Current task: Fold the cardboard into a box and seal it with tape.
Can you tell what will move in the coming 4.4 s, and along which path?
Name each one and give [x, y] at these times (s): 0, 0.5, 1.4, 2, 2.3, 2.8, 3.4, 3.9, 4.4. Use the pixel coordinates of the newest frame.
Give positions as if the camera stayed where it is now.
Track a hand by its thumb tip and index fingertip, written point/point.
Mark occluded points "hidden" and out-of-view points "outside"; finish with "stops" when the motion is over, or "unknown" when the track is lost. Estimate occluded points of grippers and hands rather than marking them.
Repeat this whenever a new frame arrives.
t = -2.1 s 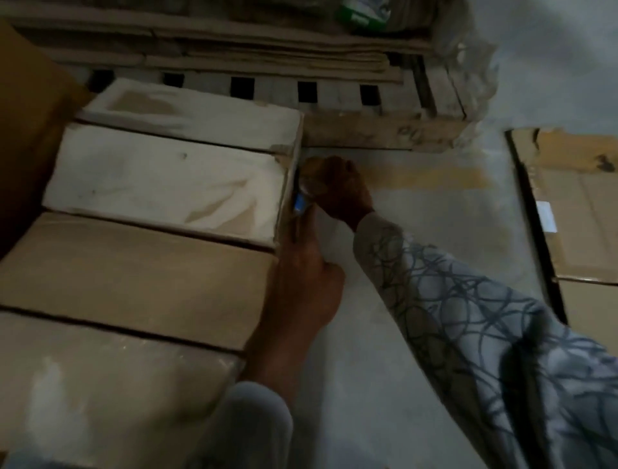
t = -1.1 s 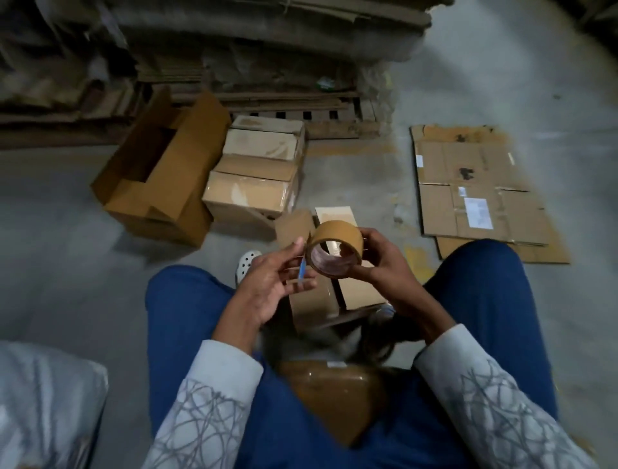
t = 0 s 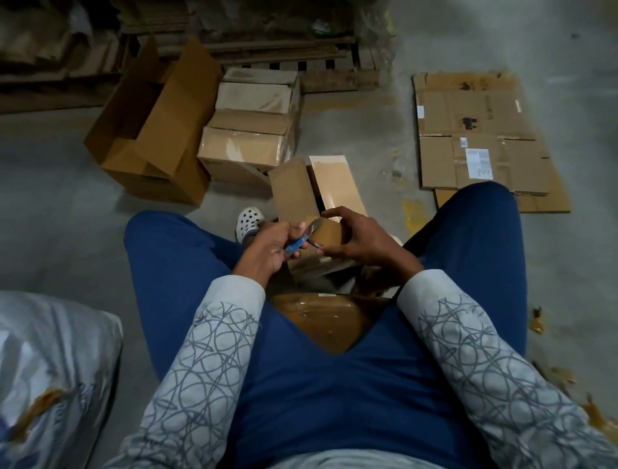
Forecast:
roll of brown packing tape: [326, 235] [329, 247] [352, 231] [348, 233] [339, 233] [334, 239] [328, 240] [329, 233] [328, 228]
blade with blue handle: [302, 238] [299, 239] [289, 226] [284, 219] hidden hidden hidden hidden hidden
left hand: [305, 228]/[306, 229] [301, 229]/[302, 229] [264, 204]/[269, 212] [282, 214]/[287, 216] [316, 215]/[313, 222] [325, 228]/[324, 228] [312, 226]/[302, 213] [312, 227]/[309, 215] [311, 223]/[311, 215]
right hand: [320, 251]/[323, 212] [320, 272]/[319, 226] [352, 215]/[354, 218] [350, 215]/[350, 217] [338, 219]/[341, 219] [330, 227]/[333, 225] [323, 232]/[328, 211] [316, 238]/[325, 223] [314, 233]/[326, 217]

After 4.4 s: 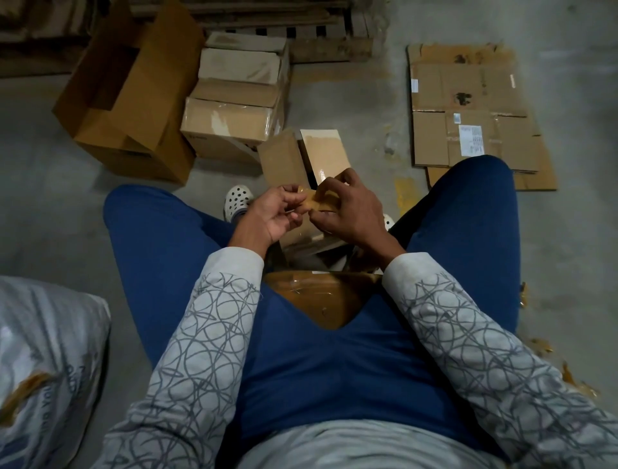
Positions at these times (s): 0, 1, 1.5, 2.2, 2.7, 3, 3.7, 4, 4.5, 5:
roll of brown packing tape: [322, 204] [336, 229] [320, 220] [325, 207] [325, 200] [316, 210] [316, 182] [313, 179] [303, 152] [298, 144]
small tan cardboard box: [307, 184] [307, 184] [307, 184] [307, 184] [307, 184] [307, 184] [318, 178] [315, 176] [317, 179] [312, 188]
left hand: [303, 199]/[304, 190] [327, 195]/[331, 187] [302, 172]/[305, 167] [299, 177]/[294, 161] [299, 183]/[299, 175] [290, 181]/[289, 178] [309, 158]/[308, 156] [308, 161]/[308, 158] [302, 140]/[302, 136] [299, 136]/[297, 134]
right hand: [308, 209]/[319, 193] [333, 193]/[325, 202] [316, 193]/[303, 200] [333, 207]/[314, 185] [332, 192]/[324, 196] [320, 180]/[312, 205] [305, 189]/[320, 192] [300, 180]/[315, 191] [293, 152]/[308, 156] [289, 141]/[303, 145]

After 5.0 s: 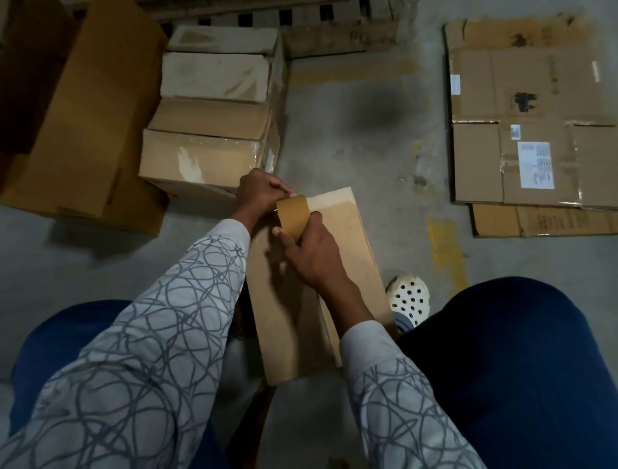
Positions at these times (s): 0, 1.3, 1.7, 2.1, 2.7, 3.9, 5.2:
roll of brown packing tape: [294, 217] [322, 302] [318, 294] [313, 299] [313, 315] [321, 369] [325, 350]
small tan cardboard box: [315, 285] [312, 284] [312, 284] [312, 284] [312, 284] [303, 291] [315, 260]
left hand: [295, 197]/[292, 192] [299, 201]/[297, 208] [303, 234]/[306, 204] [303, 280]/[314, 251] [295, 315]/[314, 272] [312, 392]/[319, 324] [309, 360]/[326, 294]
right hand: [278, 227]/[300, 223] [301, 295]/[337, 279] [299, 296]/[319, 276] [296, 301]/[316, 291] [293, 339]/[317, 310] [310, 395]/[315, 350] [316, 384]/[343, 322]

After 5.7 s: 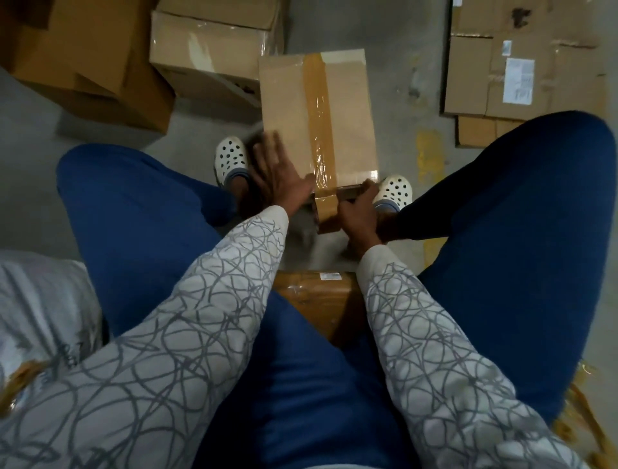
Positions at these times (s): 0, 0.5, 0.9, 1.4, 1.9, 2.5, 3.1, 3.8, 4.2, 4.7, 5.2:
roll of brown packing tape: [327, 213] [375, 131] [390, 147] [390, 147] [390, 147] [390, 147] [385, 143] [385, 144] [383, 154] stops
blade with blue handle: hidden hidden [269, 232] [269, 232] [265, 216] [370, 155] [421, 140] [407, 135] [404, 131] [396, 142] [393, 143]
small tan cardboard box: [319, 126] [321, 100] [318, 94] stops
left hand: [311, 176]/[274, 133] [318, 167]/[314, 152] [265, 224]/[270, 226] [273, 234]/[265, 243] [275, 224]/[269, 228] [372, 172]/[374, 183] [403, 154]/[390, 163] [397, 139]/[400, 140] [395, 149]/[380, 147] [391, 156]/[378, 151] [390, 156]/[382, 148]
right hand: [339, 204]/[365, 183] [371, 126]/[379, 114] [282, 218]/[281, 213] [279, 213]/[280, 212] [295, 211]/[293, 210] [377, 170]/[377, 182] [420, 137]/[421, 149] [412, 127]/[409, 145] [409, 126]/[408, 142] [394, 132]/[402, 140] [391, 132]/[405, 137]

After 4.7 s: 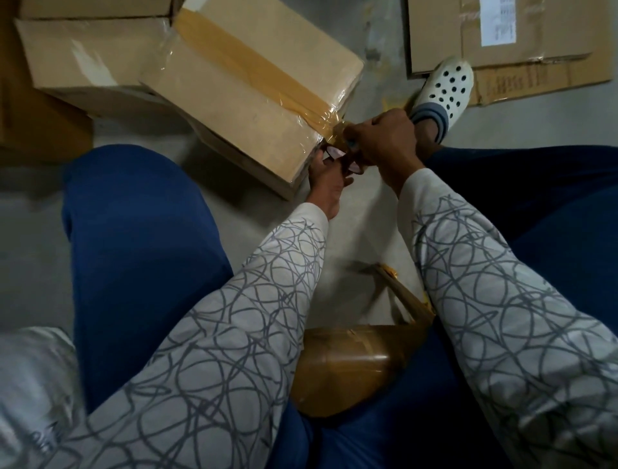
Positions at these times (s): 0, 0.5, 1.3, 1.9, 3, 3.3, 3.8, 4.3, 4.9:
roll of brown packing tape: [342, 153] [342, 154] [345, 151] [344, 156] [352, 153] [326, 235] [308, 316] [292, 281] [269, 277]
blade with blue handle: [349, 141] [346, 142] [366, 103] [364, 97] [396, 73] [400, 170] [320, 309] [333, 277] [316, 362]
left hand: [350, 154]/[335, 147] [347, 154]/[338, 145] [348, 156]/[333, 152] [328, 125]/[321, 103] [315, 104]/[332, 125] [265, 248]/[300, 229] [288, 347]/[280, 327] [239, 301]/[243, 295] [216, 296]/[220, 294]
right hand: [344, 130]/[355, 139] [340, 129]/[358, 133] [366, 101]/[368, 108] [359, 103]/[366, 115] [406, 83]/[405, 100] [393, 212]/[395, 213] [327, 348]/[335, 329] [345, 304]/[359, 302] [333, 376]/[339, 368]

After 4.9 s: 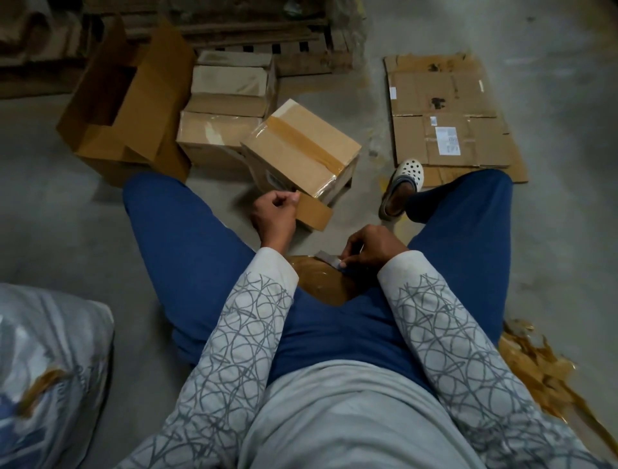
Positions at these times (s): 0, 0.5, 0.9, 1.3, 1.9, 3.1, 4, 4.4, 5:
roll of brown packing tape: [312, 212] [332, 204] [337, 207] [344, 202] [347, 200] [360, 162] [347, 163] [345, 163] [356, 161]
left hand: [293, 195]/[295, 197] [310, 189]/[311, 192] [318, 190]/[323, 194] [327, 199]/[326, 191] [327, 199]/[327, 191] [317, 196]/[313, 192] [315, 199]/[311, 192] [315, 200]/[299, 204] [321, 192]/[333, 166]
right hand: [343, 266]/[347, 260] [335, 217]/[350, 193] [335, 209]/[344, 208] [339, 206]/[349, 210] [343, 200]/[353, 189] [346, 170]/[358, 156] [340, 163]/[344, 146] [343, 156]/[344, 146] [352, 170]/[352, 157]

